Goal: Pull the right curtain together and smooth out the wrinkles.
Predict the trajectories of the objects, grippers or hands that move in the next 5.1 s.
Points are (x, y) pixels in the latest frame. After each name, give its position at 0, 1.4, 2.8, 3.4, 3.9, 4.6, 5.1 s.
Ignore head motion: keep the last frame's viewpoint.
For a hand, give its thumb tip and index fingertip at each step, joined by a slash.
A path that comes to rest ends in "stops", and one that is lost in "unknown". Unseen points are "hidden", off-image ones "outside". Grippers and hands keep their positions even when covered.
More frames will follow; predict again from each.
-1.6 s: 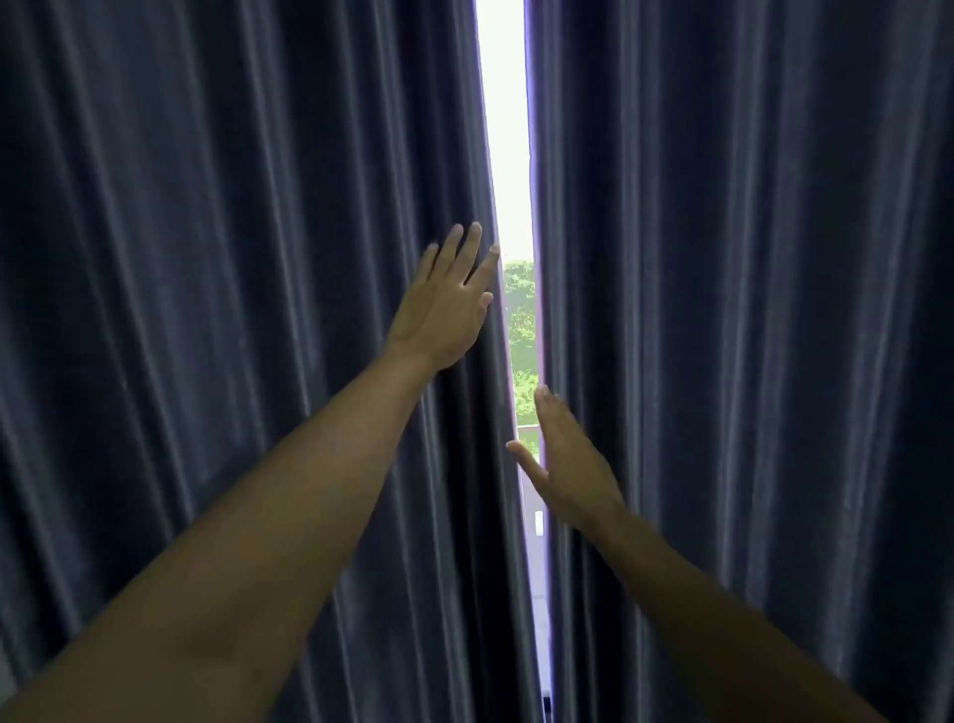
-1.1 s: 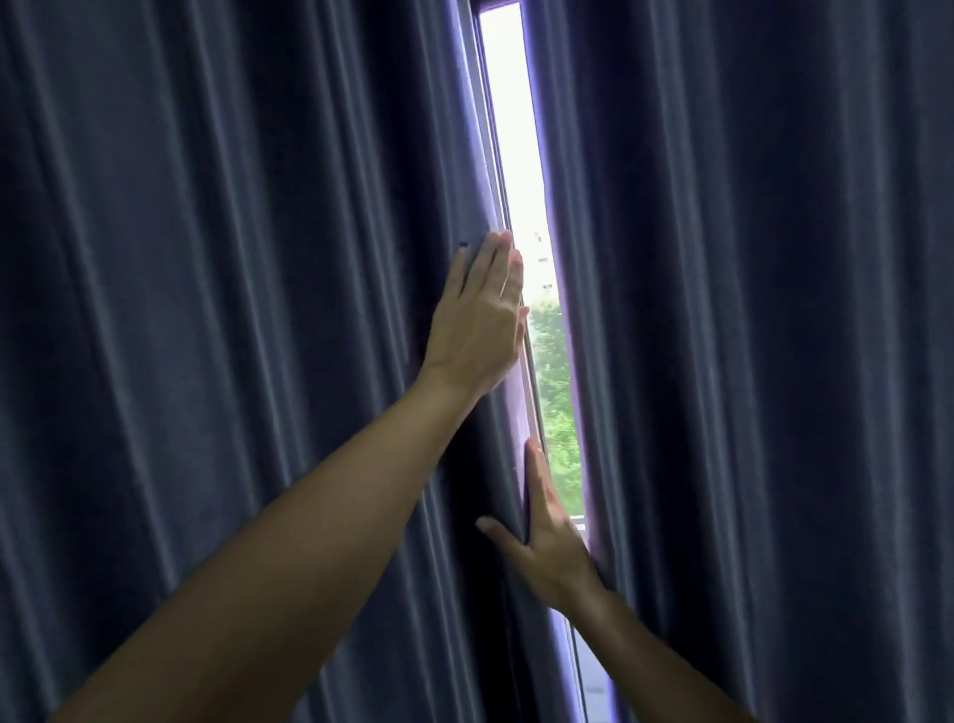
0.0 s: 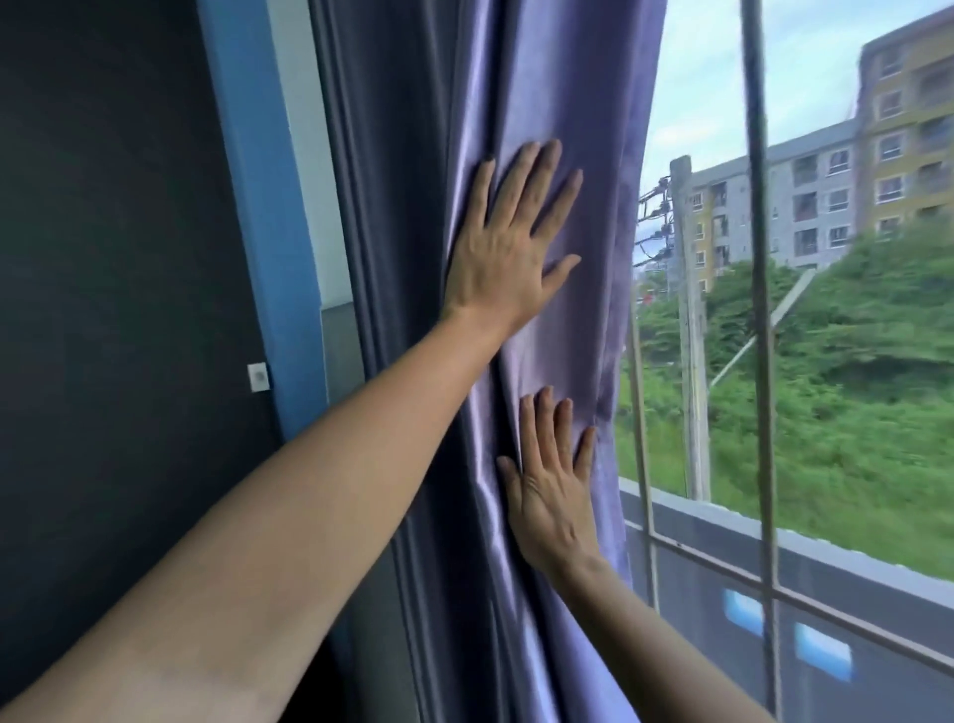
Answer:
purple satin curtain: (507, 343) (424, 345) hidden hidden hidden hidden hidden
left hand: (577, 251)/(573, 165) (407, 330)/(392, 282) outside unknown
right hand: (505, 453)/(532, 397) (377, 399)/(388, 371) outside unknown

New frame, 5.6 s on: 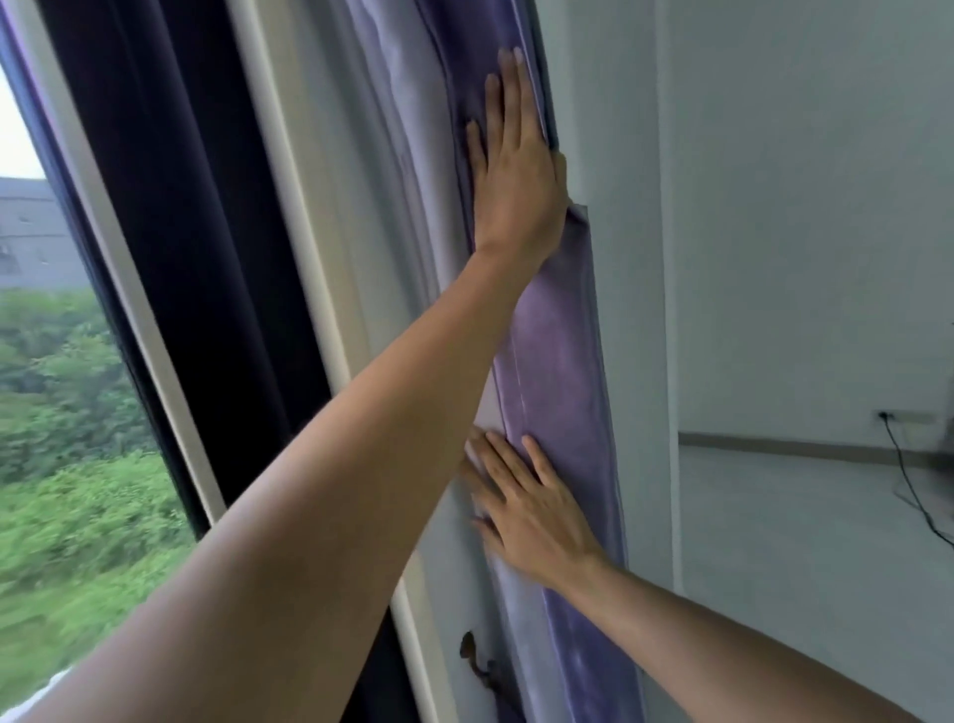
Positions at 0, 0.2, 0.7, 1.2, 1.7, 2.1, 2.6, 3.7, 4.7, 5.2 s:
purple satin curtain: (544, 343) (528, 363) (525, 422) (493, 494) (433, 634) (433, 634) (433, 634) (457, 586) (413, 606) (437, 579)
left hand: (529, 158)/(504, 63) (509, 168)/(479, 86) (533, 311)/(475, 231) (486, 626)/(392, 497) outside outside outside outside outside outside
right hand: (476, 517)/(468, 448) (473, 513)/(465, 447) (489, 567)/(474, 492) outside outside outside outside outside/(539, 693) outside outside

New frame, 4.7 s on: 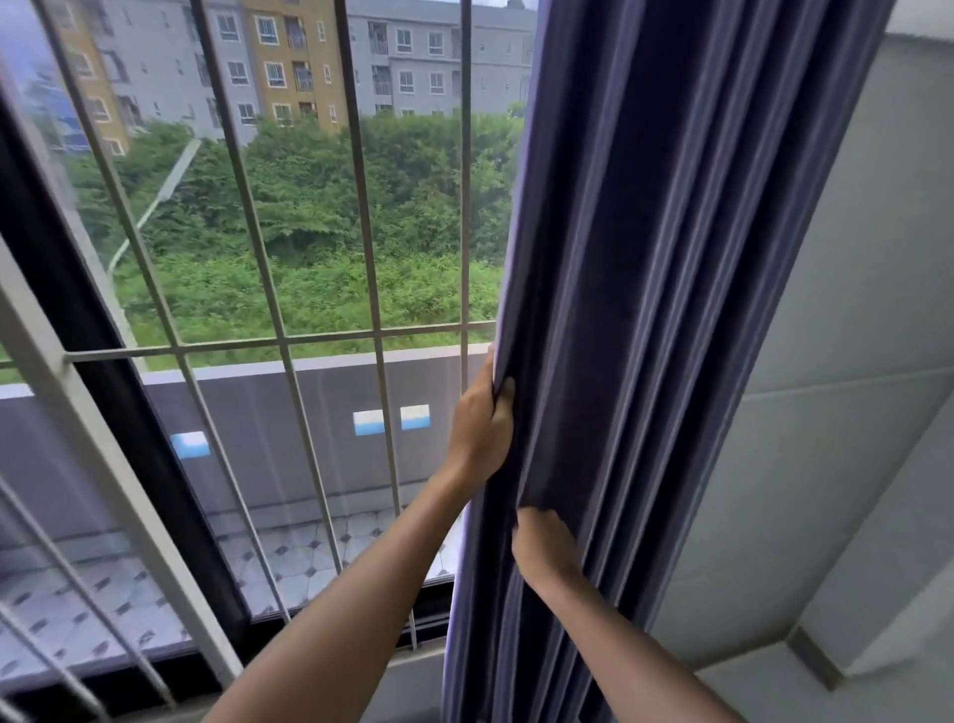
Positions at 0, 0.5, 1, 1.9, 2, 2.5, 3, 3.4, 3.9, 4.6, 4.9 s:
purple satin curtain: (619, 343) (641, 336) (632, 316) (647, 299) (648, 301) (645, 303) (634, 322) (643, 325) (643, 332) (645, 328) (646, 312)
left hand: (507, 377)/(505, 343) (554, 348)/(533, 322) (512, 355)/(525, 322) (537, 346)/(528, 311) (539, 346)/(528, 310) (518, 369)/(525, 329) (513, 381)/(527, 327) (543, 373)/(537, 315) (603, 371)/(559, 324) (615, 381)/(552, 324) (546, 376)/(546, 326)
right hand: (528, 519)/(522, 524) (527, 541)/(515, 545) (659, 264)/(704, 208) (539, 463)/(532, 428) (537, 464)/(528, 432) (516, 493)/(495, 451) (677, 257)/(725, 203) (597, 422)/(592, 399) (560, 467)/(549, 454) (555, 476)/(548, 449) (600, 413)/(627, 362)

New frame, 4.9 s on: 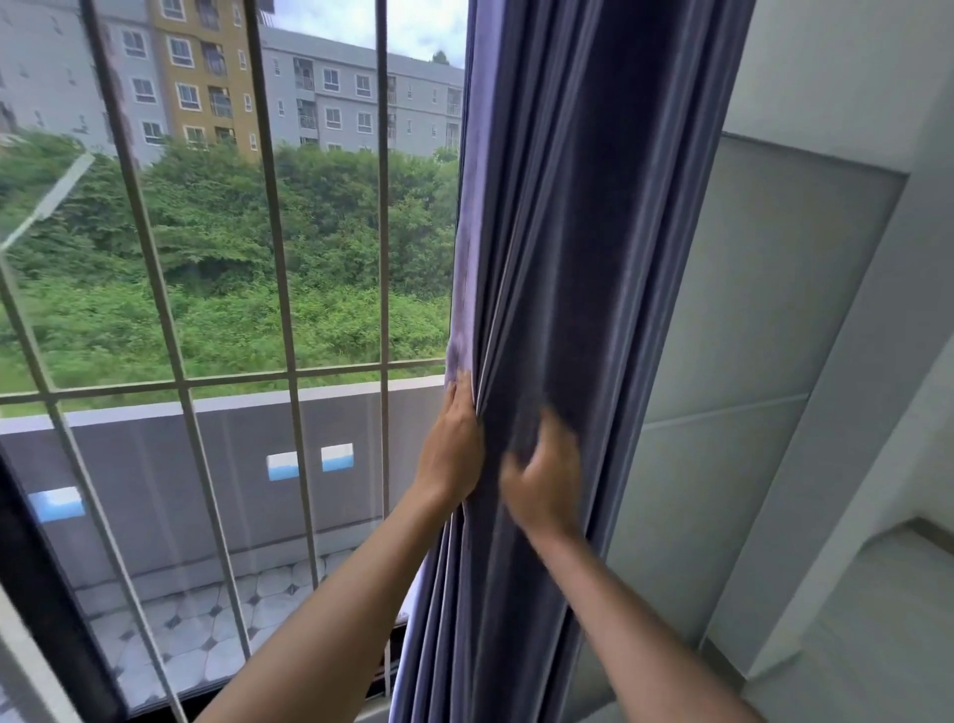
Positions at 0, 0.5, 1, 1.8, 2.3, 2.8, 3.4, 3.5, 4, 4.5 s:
purple satin curtain: (555, 350) (549, 351) (547, 358) (552, 361) (552, 361) (533, 364) (520, 364) (520, 364) (530, 364) (512, 366)
left hand: (463, 412)/(463, 364) (456, 423)/(464, 369) (456, 421)/(466, 374) (513, 419)/(485, 377) (462, 439)/(466, 387) (467, 441)/(479, 397) (552, 437)/(508, 410) (550, 443)/(507, 407) (516, 451)/(505, 405) (513, 460)/(485, 396)
right hand: (513, 447)/(536, 397) (572, 385)/(576, 368) (500, 502)/(502, 464) (474, 496)/(467, 480) (623, 361)/(685, 334) (557, 472)/(548, 468) (509, 538)/(494, 522) (505, 538)/(491, 528) (496, 483)/(512, 468) (501, 521)/(497, 521)

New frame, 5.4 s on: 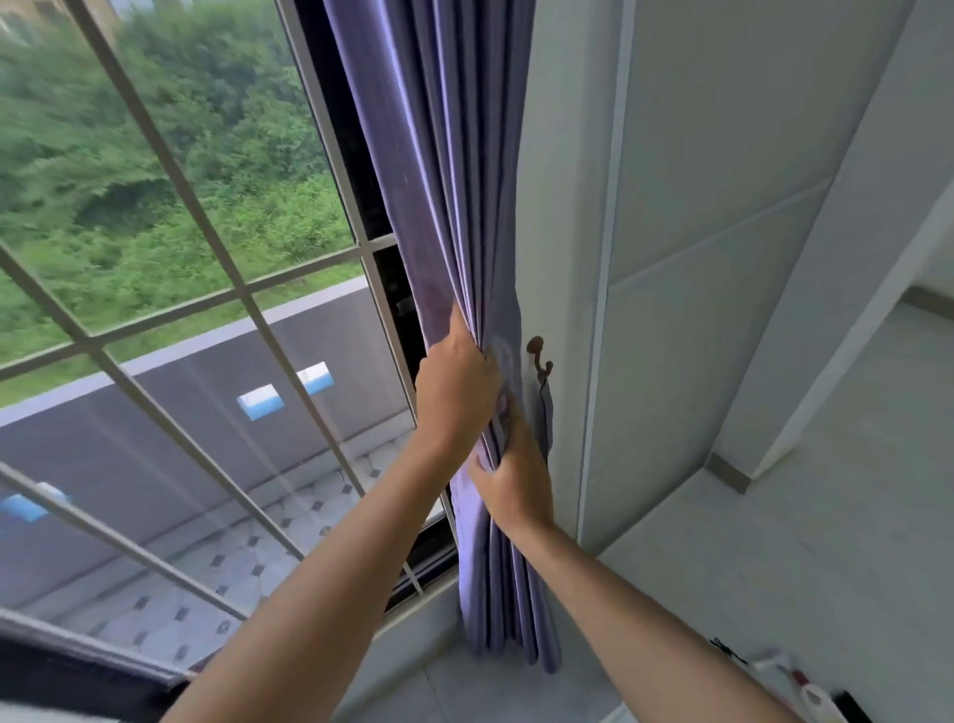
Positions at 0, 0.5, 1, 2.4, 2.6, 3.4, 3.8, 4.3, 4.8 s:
purple satin curtain: (462, 261) (490, 265) (504, 274) (513, 289) (520, 288) (493, 282) (495, 286) (496, 294) (482, 295)
left hand: (476, 342)/(471, 313) (471, 358)/(461, 332) (524, 436)/(477, 361) (534, 440)/(526, 403) (547, 446)/(535, 408) (537, 427)/(523, 406) (536, 432)/(510, 416) (531, 424)/(505, 416) (541, 425)/(504, 413)
right hand: (472, 442)/(504, 391) (514, 414)/(508, 407) (532, 462)/(530, 467) (542, 468)/(538, 463) (546, 456)/(553, 437) (530, 482)/(554, 449) (511, 454)/(522, 443) (509, 440)/(525, 425) (509, 454)/(518, 452)

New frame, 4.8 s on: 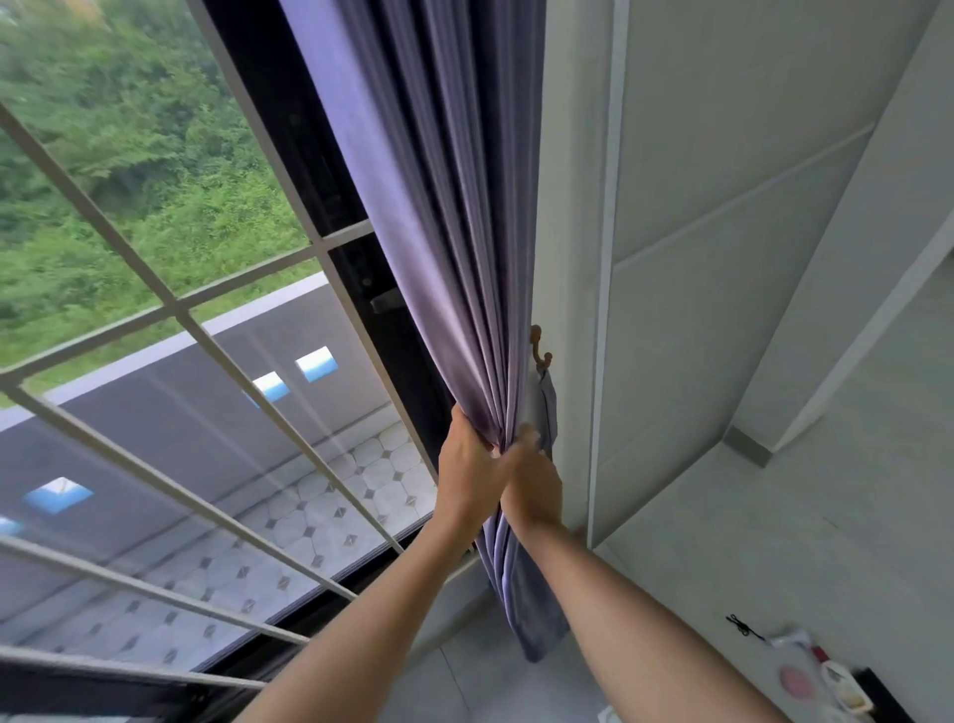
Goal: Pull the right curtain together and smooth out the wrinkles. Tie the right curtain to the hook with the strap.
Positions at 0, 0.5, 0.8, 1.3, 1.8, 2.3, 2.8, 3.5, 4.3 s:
purple fabric tieback strap: (549, 414) (549, 414) (549, 414) (549, 414) (545, 421) (555, 460) (522, 445) stops
left hand: (531, 430)/(491, 417) (531, 415)/(486, 396) (511, 406)/(488, 407) (486, 404)/(480, 414) (492, 399)/(483, 397) (494, 397)/(481, 386) (502, 410)/(490, 398) (500, 422)/(487, 424) (512, 425)/(502, 436)
right hand: (503, 455)/(513, 452) (510, 454)/(517, 455) (505, 457)/(509, 451) (518, 445)/(513, 430) (545, 429)/(548, 413) (572, 495)/(562, 477) (507, 489)/(509, 455) (492, 472)/(509, 445) (502, 450)/(509, 438)

